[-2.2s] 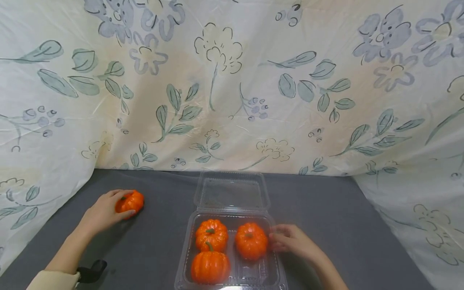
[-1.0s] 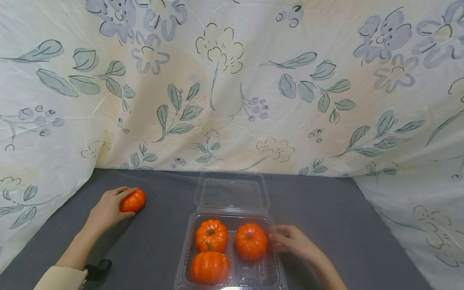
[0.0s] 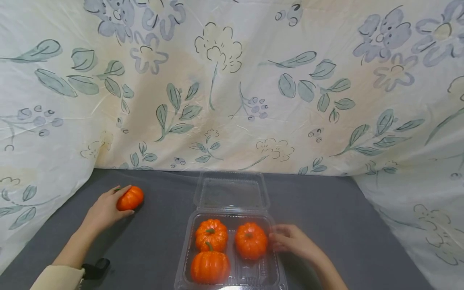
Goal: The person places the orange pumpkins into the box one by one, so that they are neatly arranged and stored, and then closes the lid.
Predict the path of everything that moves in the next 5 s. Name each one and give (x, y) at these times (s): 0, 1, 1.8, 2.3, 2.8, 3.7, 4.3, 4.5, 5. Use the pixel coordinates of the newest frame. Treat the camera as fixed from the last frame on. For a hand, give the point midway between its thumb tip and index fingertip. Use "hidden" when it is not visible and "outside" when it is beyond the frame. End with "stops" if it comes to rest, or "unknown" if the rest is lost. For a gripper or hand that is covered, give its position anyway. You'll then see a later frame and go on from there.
small orange pumpkin: (131, 198) (148, 203) (168, 208) (207, 233) (231, 247) (249, 269) stops
left hand: (132, 201) (150, 204) (172, 210) (211, 234) (237, 252) (254, 270) stops

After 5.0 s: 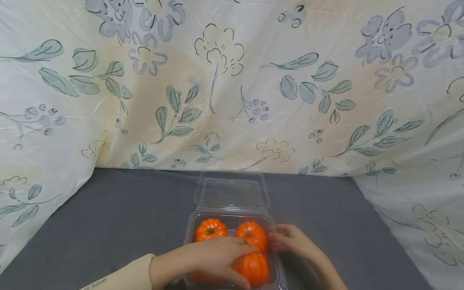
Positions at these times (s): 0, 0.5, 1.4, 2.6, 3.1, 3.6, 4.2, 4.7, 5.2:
clear plastic box's hinged lid: (232, 191) (232, 191) (232, 191) (232, 191) (232, 191) (232, 191) (231, 193) (232, 191) (234, 180)
left hand: (256, 269) (256, 270) (257, 267) (232, 226) (197, 199) (191, 192) (197, 195) (197, 192) (193, 191)
right hand: (270, 236) (270, 236) (270, 235) (272, 232) (284, 209) (277, 203) (272, 199) (272, 193) (275, 190)

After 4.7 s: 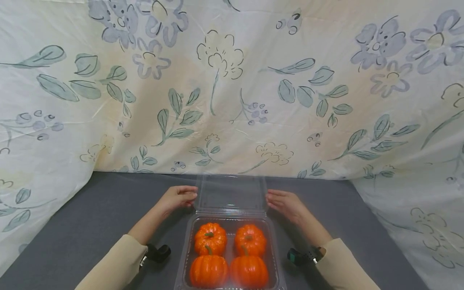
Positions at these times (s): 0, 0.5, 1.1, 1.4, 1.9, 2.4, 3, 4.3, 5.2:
clear plastic box's hinged lid: (231, 193) (233, 181) (234, 193) (234, 215) (231, 245) (230, 251) (230, 251) (230, 251) (232, 255)
left hand: (197, 193) (194, 192) (191, 207) (186, 217) (189, 233) (186, 242) (175, 289) outside outside
right hand: (271, 195) (274, 192) (282, 205) (284, 217) (280, 235) (278, 245) (278, 248) (286, 281) outside

